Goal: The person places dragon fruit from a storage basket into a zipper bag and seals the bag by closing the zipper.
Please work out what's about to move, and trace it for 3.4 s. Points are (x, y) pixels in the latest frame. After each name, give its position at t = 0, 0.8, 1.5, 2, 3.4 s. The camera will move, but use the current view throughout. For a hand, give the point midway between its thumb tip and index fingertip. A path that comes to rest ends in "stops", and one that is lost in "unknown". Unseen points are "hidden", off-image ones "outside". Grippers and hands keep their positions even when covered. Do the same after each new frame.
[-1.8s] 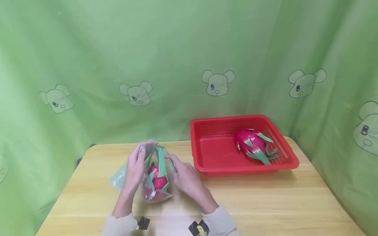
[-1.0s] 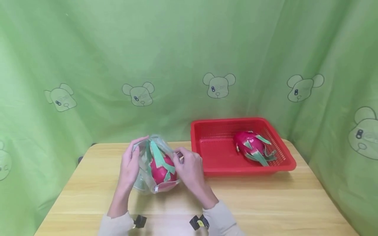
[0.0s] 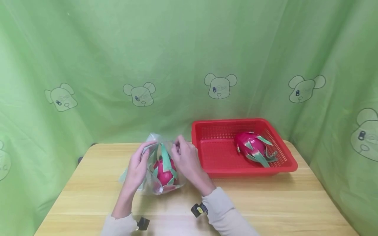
clear zipper bag: (155, 167) (158, 166) (160, 163) (160, 155) (157, 141)
pink dragon fruit: (165, 171) (165, 169) (168, 166) (165, 162) (164, 164)
left hand: (162, 145) (160, 142) (158, 133) (155, 122) (147, 109)
right hand: (183, 145) (189, 160) (191, 143) (191, 135) (179, 101)

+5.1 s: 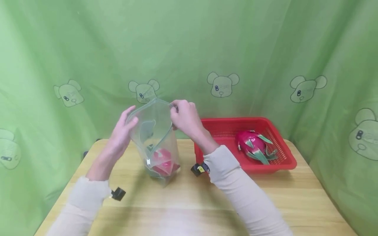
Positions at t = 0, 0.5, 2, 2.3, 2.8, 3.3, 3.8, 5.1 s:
clear zipper bag: (156, 140) (156, 138) (150, 139) (155, 142) (161, 145) (162, 145) (162, 144) (159, 145)
pink dragon fruit: (162, 162) (164, 161) (152, 161) (154, 164) stops
left hand: (145, 112) (143, 128) (144, 116) (150, 121) (162, 124) (163, 118) (160, 115) (154, 116)
right hand: (181, 106) (185, 105) (181, 106) (186, 112) (192, 117) (192, 117) (211, 120) (260, 134)

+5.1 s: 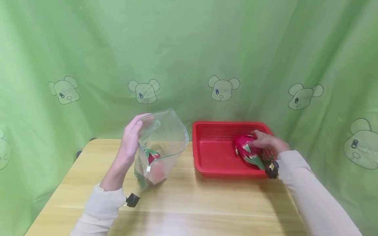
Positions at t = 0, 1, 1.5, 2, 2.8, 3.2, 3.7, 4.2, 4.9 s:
pink dragon fruit: (247, 147) (247, 148) (247, 148) (247, 148) (248, 145) (249, 142) (250, 137) (256, 131) hidden
right hand: (258, 138) (258, 143) (257, 143) (256, 144) (258, 141) (259, 139) (261, 135) (267, 127) unknown

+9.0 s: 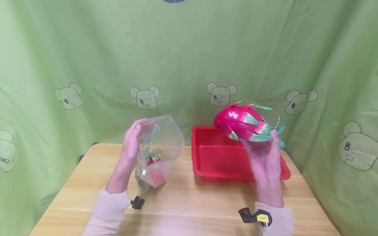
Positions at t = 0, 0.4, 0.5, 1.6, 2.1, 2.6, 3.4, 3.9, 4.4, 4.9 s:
pink dragon fruit: (242, 124) (238, 121) (235, 121) (214, 118) (204, 118) (192, 119) (181, 125) (176, 128) (170, 132) (162, 137)
right hand: (277, 126) (271, 122) (270, 122) (249, 114) (238, 113) (224, 113) (211, 119) (207, 122) (199, 126) (191, 132)

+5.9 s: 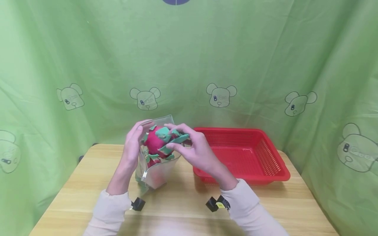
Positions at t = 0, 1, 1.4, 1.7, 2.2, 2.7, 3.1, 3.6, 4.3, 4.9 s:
pink dragon fruit: (160, 141) (155, 144) (155, 146) (157, 147) (157, 148) (157, 149) (157, 149) (163, 150) stops
left hand: (157, 123) (156, 124) (155, 124) (153, 124) (155, 124) (156, 123) (153, 122) (153, 123) (156, 129) (152, 151)
right hand: (177, 140) (164, 155) (163, 156) (164, 159) (163, 162) (160, 159) (167, 153) (177, 124) (186, 124) (189, 123)

